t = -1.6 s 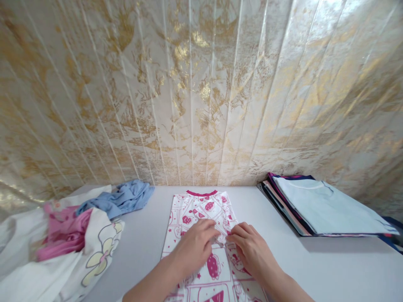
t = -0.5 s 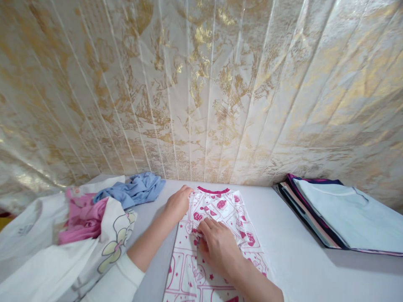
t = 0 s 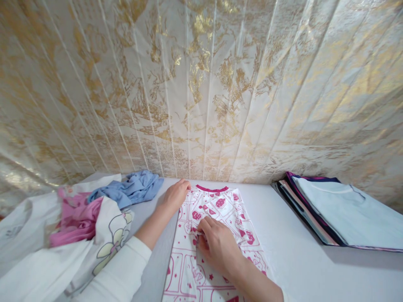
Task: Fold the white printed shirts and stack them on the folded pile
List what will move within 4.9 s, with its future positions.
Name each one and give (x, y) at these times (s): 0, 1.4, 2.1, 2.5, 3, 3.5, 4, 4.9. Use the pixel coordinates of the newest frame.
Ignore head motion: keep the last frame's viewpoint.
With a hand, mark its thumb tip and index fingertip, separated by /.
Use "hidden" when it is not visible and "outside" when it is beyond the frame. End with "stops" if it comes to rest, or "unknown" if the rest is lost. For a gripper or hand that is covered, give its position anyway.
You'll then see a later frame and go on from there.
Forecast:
left hand: (186, 190)/(190, 191) (190, 230)/(192, 225) (184, 237)/(192, 224) (181, 251)/(190, 245) (180, 252)/(194, 240) (179, 253)/(192, 239) (177, 256)/(195, 240) (180, 255)/(192, 250)
right hand: (206, 238)/(200, 238) (207, 244)/(197, 240) (205, 239)/(188, 232) (202, 244)/(189, 229) (206, 228)/(200, 231) (206, 232)/(197, 229) (208, 231)/(202, 231) (200, 232)/(199, 235)

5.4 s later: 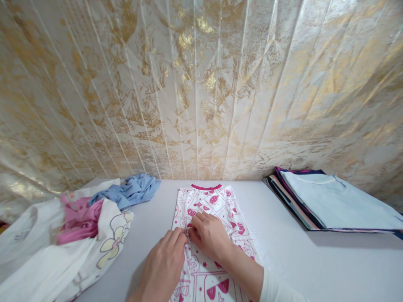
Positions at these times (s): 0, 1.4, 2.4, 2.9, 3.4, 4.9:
left hand: (176, 247)/(187, 246) (181, 239)/(185, 239) (177, 237)/(185, 226) (177, 250)/(190, 237) (178, 244)/(188, 233) (190, 224)/(198, 208)
right hand: (194, 228)/(194, 232) (192, 230)/(192, 235) (194, 234)/(183, 234) (197, 226)/(183, 221) (206, 212)/(192, 202) (209, 226)/(212, 205)

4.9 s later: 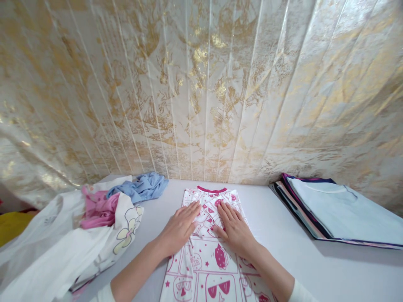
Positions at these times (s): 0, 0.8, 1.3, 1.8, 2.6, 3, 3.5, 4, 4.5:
left hand: (196, 223)/(204, 208) (186, 233)/(193, 235) (184, 232)/(193, 230) (191, 233)/(199, 225) (216, 221)/(212, 202) (219, 220)/(217, 202) (209, 212)/(199, 193) (210, 208)/(202, 192) (214, 216)/(210, 200)
right hand: (214, 227)/(218, 207) (201, 250)/(192, 246) (203, 248)/(191, 246) (206, 246)/(195, 241) (218, 220)/(220, 202) (219, 210)/(225, 195) (218, 205)/(226, 193) (217, 204)/(225, 191) (214, 213)/(217, 198)

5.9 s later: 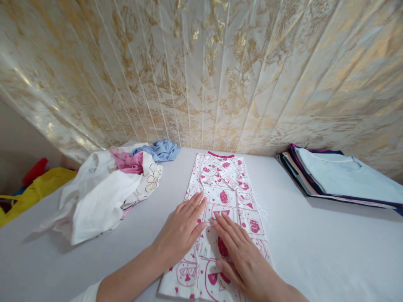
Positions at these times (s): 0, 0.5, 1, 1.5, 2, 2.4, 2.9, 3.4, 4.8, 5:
white shirt with pink print: (219, 222) (221, 202) (224, 190) (223, 192) stops
left hand: (206, 222)/(209, 200) (209, 198)/(207, 181) (209, 187)/(212, 178) (211, 199)/(213, 184) (210, 189)/(210, 177) (210, 189)/(211, 178) (209, 189)/(211, 178) (230, 225)/(236, 223) (252, 233)/(255, 234) (260, 255)/(265, 239)
right hand: (217, 257)/(212, 222) (225, 203)/(224, 184) (224, 219)/(219, 217) (219, 223)/(219, 230) (215, 227)/(214, 235) (212, 227)/(207, 227) (209, 227)/(203, 230) (246, 221)/(240, 223) (258, 210)/(242, 204) (254, 208)/(238, 191)

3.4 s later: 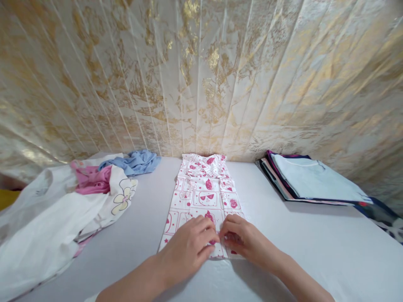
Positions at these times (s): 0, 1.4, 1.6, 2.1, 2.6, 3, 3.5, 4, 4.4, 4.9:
white shirt with pink print: (204, 206) (205, 209) (205, 209) (204, 213) (207, 214) (206, 218) (206, 220) (205, 209) (203, 205) (202, 206)
left hand: (212, 246)/(219, 244) (236, 253)/(239, 253) (245, 281)/(249, 258) (257, 288)/(264, 269) (200, 227)/(205, 206) (202, 240)/(200, 209) (192, 210)/(192, 189) (182, 186)/(186, 183) (181, 192)/(187, 191) (181, 192)/(188, 191)
right hand: (229, 239)/(223, 243) (242, 225)/(225, 219) (238, 222)/(222, 204) (227, 207)/(223, 192) (217, 211)/(218, 193) (209, 225)/(211, 201) (218, 204)/(217, 187) (212, 195)/(210, 179) (192, 183)/(187, 185) (190, 183)/(182, 185)

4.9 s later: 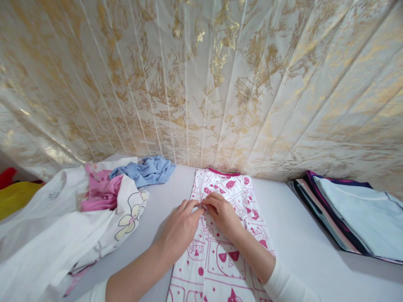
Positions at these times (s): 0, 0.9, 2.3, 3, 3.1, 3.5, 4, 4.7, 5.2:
white shirt with pink print: (223, 241) (224, 244) (225, 250) (226, 243) (226, 244) (225, 241) (224, 233) stops
left hand: (197, 216)/(205, 215) (194, 219)/(207, 208) (193, 220)/(207, 212) (221, 217)/(226, 198) (222, 220)/(224, 199) (225, 236)/(226, 209) (251, 248)/(251, 223) (219, 199)/(219, 187) (213, 195)/(209, 180)
right hand: (209, 204)/(199, 206) (207, 207)/(200, 193) (198, 257)/(201, 223) (246, 219)/(241, 200) (238, 229)/(236, 204) (238, 240)/(235, 214) (241, 195)/(238, 186) (229, 195)/(229, 181) (224, 198)/(226, 184)

